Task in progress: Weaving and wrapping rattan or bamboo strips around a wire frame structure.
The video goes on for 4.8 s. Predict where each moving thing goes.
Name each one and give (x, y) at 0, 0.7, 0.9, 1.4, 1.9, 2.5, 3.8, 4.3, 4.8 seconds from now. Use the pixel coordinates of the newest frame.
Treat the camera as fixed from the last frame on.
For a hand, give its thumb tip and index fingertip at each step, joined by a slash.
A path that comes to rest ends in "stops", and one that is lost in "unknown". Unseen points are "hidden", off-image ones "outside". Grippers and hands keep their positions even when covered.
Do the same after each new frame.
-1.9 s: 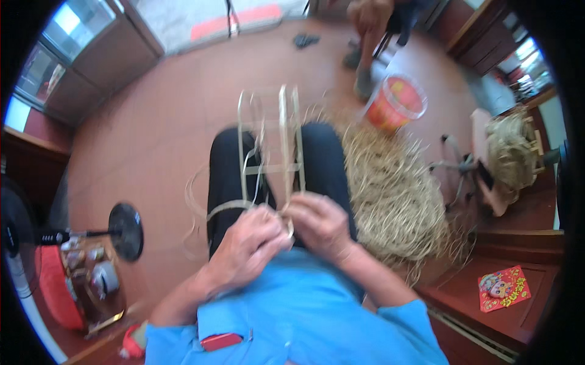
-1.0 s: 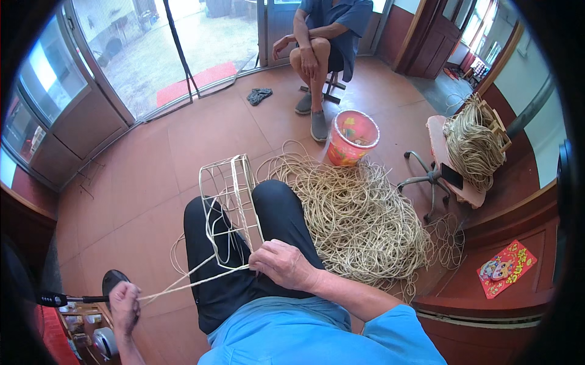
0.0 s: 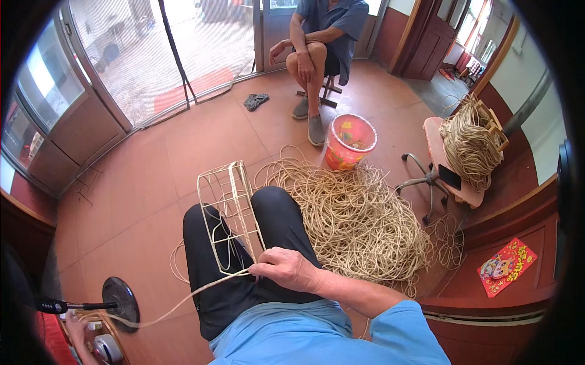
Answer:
long rattan strand: (183, 302) (210, 273) (206, 262) (205, 241) (177, 305) (196, 236) (187, 291) (185, 280) (203, 247)
left hand: (82, 324)/(73, 311) (249, 287)/(251, 266) (249, 266)/(251, 255) (239, 280)/(241, 290) (124, 355)/(120, 355) (233, 270)/(230, 256) (147, 330)/(141, 331) (140, 311)/(136, 304) (241, 268)/(236, 249)
right hand: (258, 273)/(251, 271) (263, 273)/(254, 268) (258, 260)/(253, 256) (248, 250)/(245, 243) (241, 252)/(247, 244) (241, 245)/(242, 241) (240, 252)/(245, 246) (236, 247)/(244, 243) (240, 248)/(242, 245)

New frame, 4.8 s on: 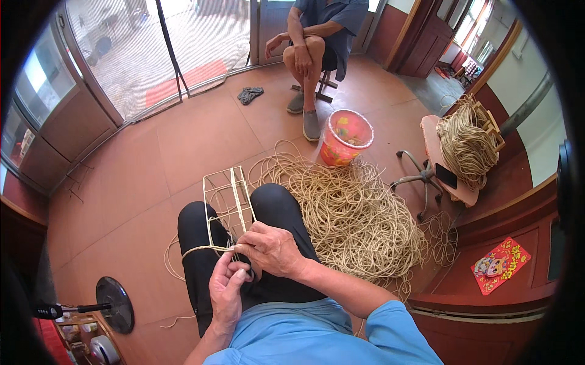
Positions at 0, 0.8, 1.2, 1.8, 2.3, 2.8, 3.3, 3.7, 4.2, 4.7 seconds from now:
wire basket frame: (229, 207) (230, 209) (231, 209) (229, 206) (231, 215) (231, 215) (232, 213) (232, 214) (232, 219) (234, 220)
long rattan strand: (201, 247) (178, 282) (169, 277) (202, 247) (200, 248) (197, 242) (156, 277) (143, 280) (168, 271) (168, 269)
left hand: (241, 269)/(235, 249) (127, 315)/(123, 320) (105, 314)/(99, 305) (238, 267)/(234, 250) (251, 269)/(235, 250) (235, 290)/(236, 301) (51, 300)/(65, 314) unknown
right hand: (240, 248)/(241, 245) (236, 254)/(244, 248) (232, 248)/(243, 245) (236, 247)/(238, 242) (247, 249)/(246, 247) (248, 255)/(243, 243) (242, 252)/(247, 244) (242, 252)/(249, 246) (248, 265)/(254, 258) (260, 261)/(263, 248)

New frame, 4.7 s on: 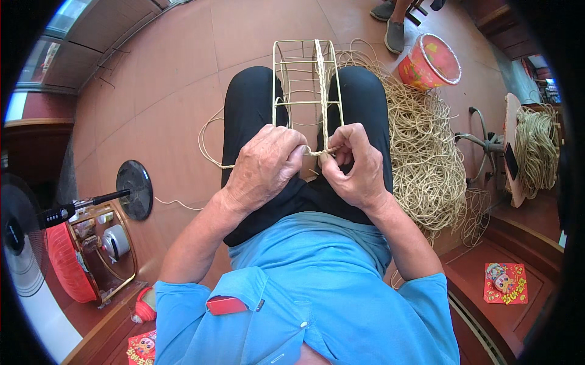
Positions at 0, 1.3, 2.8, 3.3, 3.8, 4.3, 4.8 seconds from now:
long rattan strand: (203, 146) (199, 146) (250, 134) (251, 117) (216, 175) (186, 191) (294, 166)
left hand: (299, 148)/(299, 145) (304, 147)/(302, 144) (292, 153)/(300, 145) (281, 181)/(296, 191) (99, 189)/(112, 194) (68, 215)/(69, 216) (282, 168)/(276, 164)
right hand: (325, 156)/(336, 141) (330, 154)/(337, 148) (317, 155)/(317, 147) (314, 162)/(315, 148) (305, 158)/(314, 154) (309, 171)/(319, 167) (310, 175)/(320, 170)

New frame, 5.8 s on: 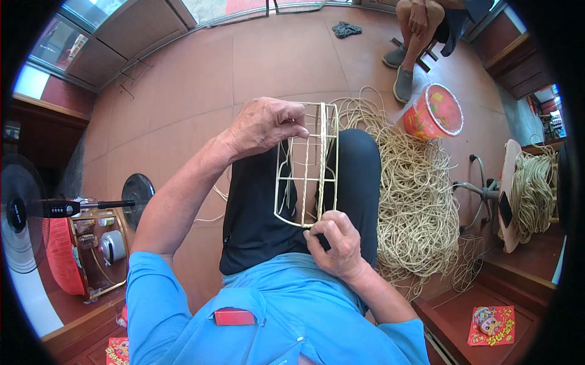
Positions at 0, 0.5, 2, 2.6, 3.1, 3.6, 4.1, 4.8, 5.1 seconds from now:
wire basket frame: (307, 167) (308, 167) (309, 170) (306, 172) (306, 172) (310, 148) (323, 76) (303, 145) (309, 151)
long rattan strand: (305, 178) (306, 165) (308, 169) (304, 173) (304, 174) (312, 128) (318, 129) (285, 146) (295, 181)
left hand: (303, 133)/(295, 128) (309, 104)/(303, 105) (313, 105)/(308, 106) (310, 102)/(308, 104) (310, 105)/(307, 107) (310, 74)/(305, 79) (317, 109)/(310, 106) (293, 189)/(290, 186) (295, 154)/(287, 152)
right hand: (309, 233)/(316, 231) (306, 250)/(312, 246) (307, 258)/(311, 255) (305, 259)/(311, 258) (304, 259)/(311, 259) (327, 243)/(335, 242) (351, 108)/(351, 105) (320, 191)/(325, 194) (324, 199)/(327, 202)

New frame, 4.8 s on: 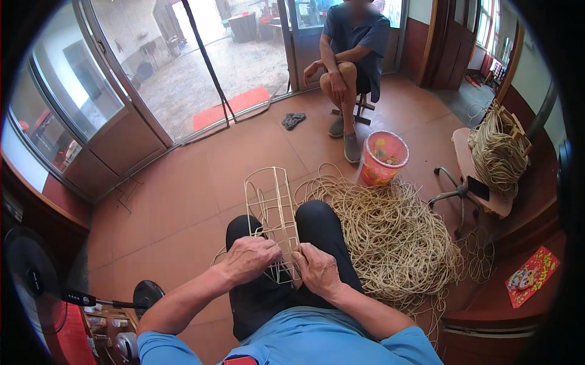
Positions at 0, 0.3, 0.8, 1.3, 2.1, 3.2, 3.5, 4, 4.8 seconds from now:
wire basket frame: (272, 224) (277, 226) (279, 233) (280, 233) (284, 231) (278, 241) stops
long rattan strand: (261, 228) (273, 250) (276, 220) (277, 217) (278, 210) (263, 213) (263, 206) (199, 169) (221, 249)
left hand: (275, 257)/(273, 257) (268, 231)/(261, 231) (268, 181)/(262, 180) (265, 173)/(263, 173) (268, 173)/(268, 177) (261, 191)/(251, 167) (257, 182)/(253, 167) (127, 143)/(128, 138) (262, 201)/(254, 176)
right hand: (295, 253)/(300, 254) (300, 257)/(303, 259) (303, 269)/(307, 269) (303, 269)/(307, 269) (272, 178)/(273, 175) (265, 179)/(267, 179) stops

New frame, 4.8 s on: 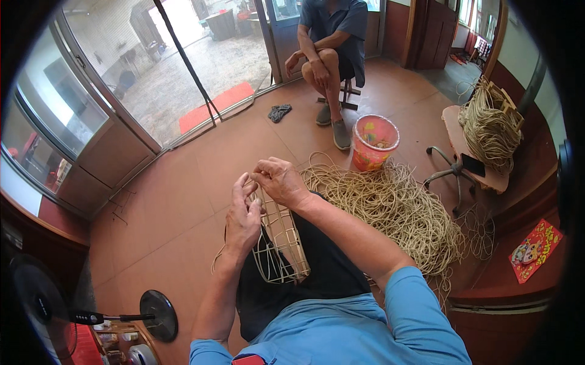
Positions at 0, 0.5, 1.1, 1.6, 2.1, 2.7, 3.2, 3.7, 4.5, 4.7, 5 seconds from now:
wire basket frame: (277, 235) (279, 235) (280, 238) (278, 228) (281, 228) (271, 217) (274, 215) (275, 218) (282, 246) stops
long rattan strand: (219, 253) (218, 256) (216, 257) (248, 254) (264, 291) (246, 247) (270, 221) (285, 245) (265, 217) (268, 224) (271, 226)
left hand: (254, 200)/(244, 175) (254, 188)/(244, 173) (264, 205)/(262, 208) (284, 283)/(284, 274) (293, 308)/(296, 294) (275, 260)/(278, 247) (270, 248)/(270, 235) (285, 283)/(287, 267) (266, 239)/(266, 233) (272, 249)/(272, 242) (273, 253)/(273, 247)
right hand: (253, 174)/(256, 173) (253, 174)/(259, 175) (254, 177)/(259, 177) (310, 240)/(310, 237) (315, 272)/(319, 269) (293, 212)/(299, 215) (281, 167)/(286, 181) (308, 252)/(314, 251) (283, 198)/(289, 206) (292, 208)/(296, 203) (287, 236)/(277, 228)

